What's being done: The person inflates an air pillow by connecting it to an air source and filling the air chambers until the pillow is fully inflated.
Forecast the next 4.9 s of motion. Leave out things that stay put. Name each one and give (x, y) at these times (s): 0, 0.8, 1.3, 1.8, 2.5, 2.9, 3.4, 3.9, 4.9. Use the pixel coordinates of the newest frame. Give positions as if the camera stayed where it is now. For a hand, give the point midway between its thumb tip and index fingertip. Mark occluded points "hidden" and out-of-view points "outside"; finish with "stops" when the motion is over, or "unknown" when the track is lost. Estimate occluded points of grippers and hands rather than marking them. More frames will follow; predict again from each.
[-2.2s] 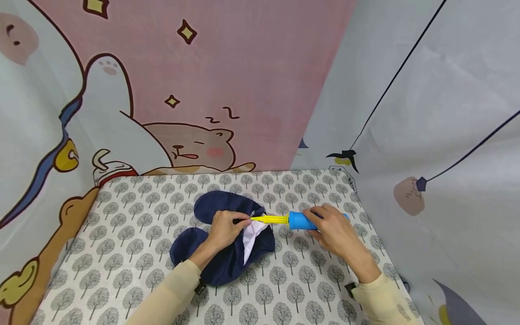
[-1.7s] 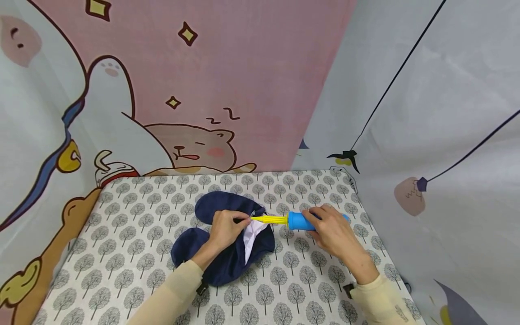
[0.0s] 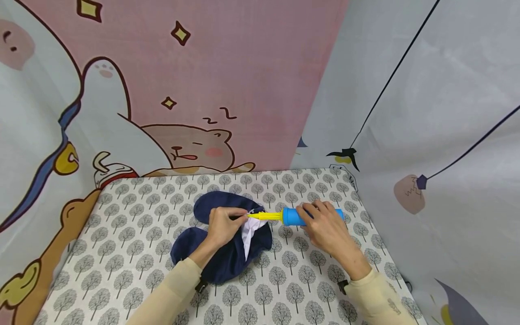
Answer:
blue and yellow hand air pump: (294, 217) (298, 215) (298, 214) (297, 214) (299, 214) (309, 212) (323, 208) (312, 210) (287, 208)
left hand: (254, 214) (254, 213) (260, 210) (282, 215) (283, 217) (277, 216) (271, 213) (274, 214) (277, 209)
right hand: (307, 218) (309, 216) (310, 215) (309, 215) (311, 216) (324, 212) (339, 207) (326, 209) (298, 207)

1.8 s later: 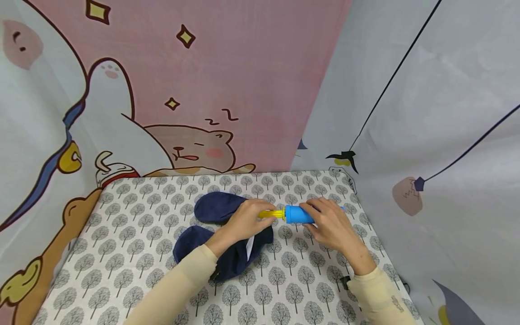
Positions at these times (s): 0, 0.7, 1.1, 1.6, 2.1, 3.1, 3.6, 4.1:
blue and yellow hand air pump: (297, 215) (299, 215) (309, 212) (323, 209) (312, 210) (287, 208) (299, 209) (319, 209)
left hand: (282, 215) (283, 218) (277, 216) (271, 213) (274, 214) stops
right hand: (309, 216) (311, 216) (323, 213) (338, 208) (326, 209) (298, 207) (311, 210) (336, 208)

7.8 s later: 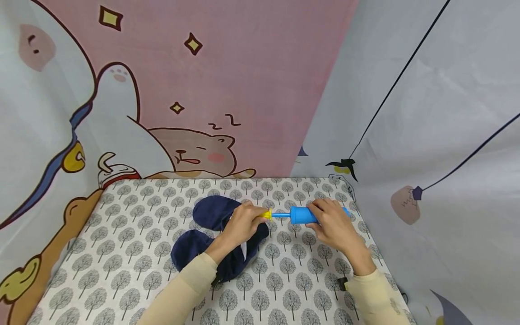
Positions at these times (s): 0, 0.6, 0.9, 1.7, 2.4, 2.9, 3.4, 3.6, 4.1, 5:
blue and yellow hand air pump: (300, 215) (288, 214) (288, 215) (317, 215) (316, 218) (300, 218) (288, 217) (288, 219) (302, 219) (318, 217)
right hand: (312, 215) (299, 215) (300, 216) (333, 215) (331, 218) (313, 218) (301, 219) (299, 220) (314, 221) (334, 217)

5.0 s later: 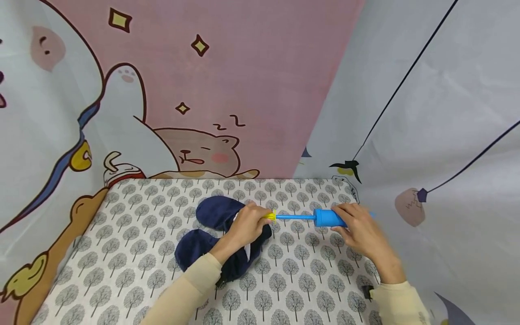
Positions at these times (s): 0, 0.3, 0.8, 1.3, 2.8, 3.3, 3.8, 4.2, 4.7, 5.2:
blue and yellow hand air pump: (322, 218) (314, 220) (301, 220) (293, 221) (313, 218) (301, 217) (291, 216) (291, 216) (308, 214) (325, 216)
right hand: (337, 218) (329, 221) (314, 221) (304, 222) (327, 218) (314, 217) (302, 218) (301, 218) (322, 216) (340, 217)

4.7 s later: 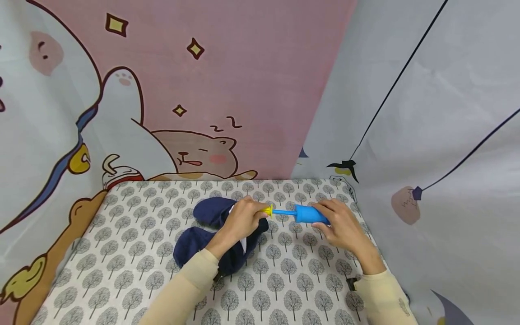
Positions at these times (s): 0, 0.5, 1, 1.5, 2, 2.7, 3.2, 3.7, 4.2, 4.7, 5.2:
blue and yellow hand air pump: (305, 214) (321, 216) (308, 214) (295, 214) (285, 214) (301, 216) (314, 214) (302, 213) (291, 212) (284, 213) (301, 214)
right hand: (318, 215) (337, 216) (321, 214) (306, 215) (295, 215) (314, 216) (328, 214) (315, 212) (301, 213) (295, 213) (314, 214)

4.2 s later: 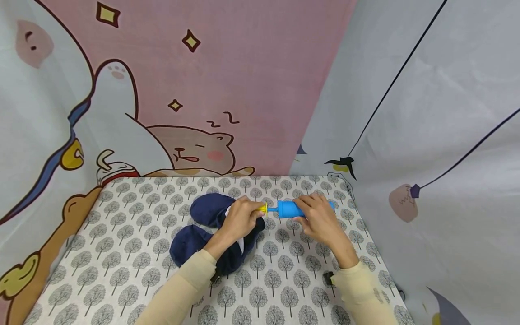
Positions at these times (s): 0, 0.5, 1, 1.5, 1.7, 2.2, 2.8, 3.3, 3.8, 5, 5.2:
blue and yellow hand air pump: (288, 209) (282, 211) (298, 211) (312, 210) (311, 209) (297, 210) (283, 211) (286, 211) (304, 212) (293, 211) (289, 212)
right hand: (299, 210) (293, 211) (312, 212) (327, 210) (327, 209) (308, 209) (292, 210) (297, 211) (318, 212) (305, 211) (300, 211)

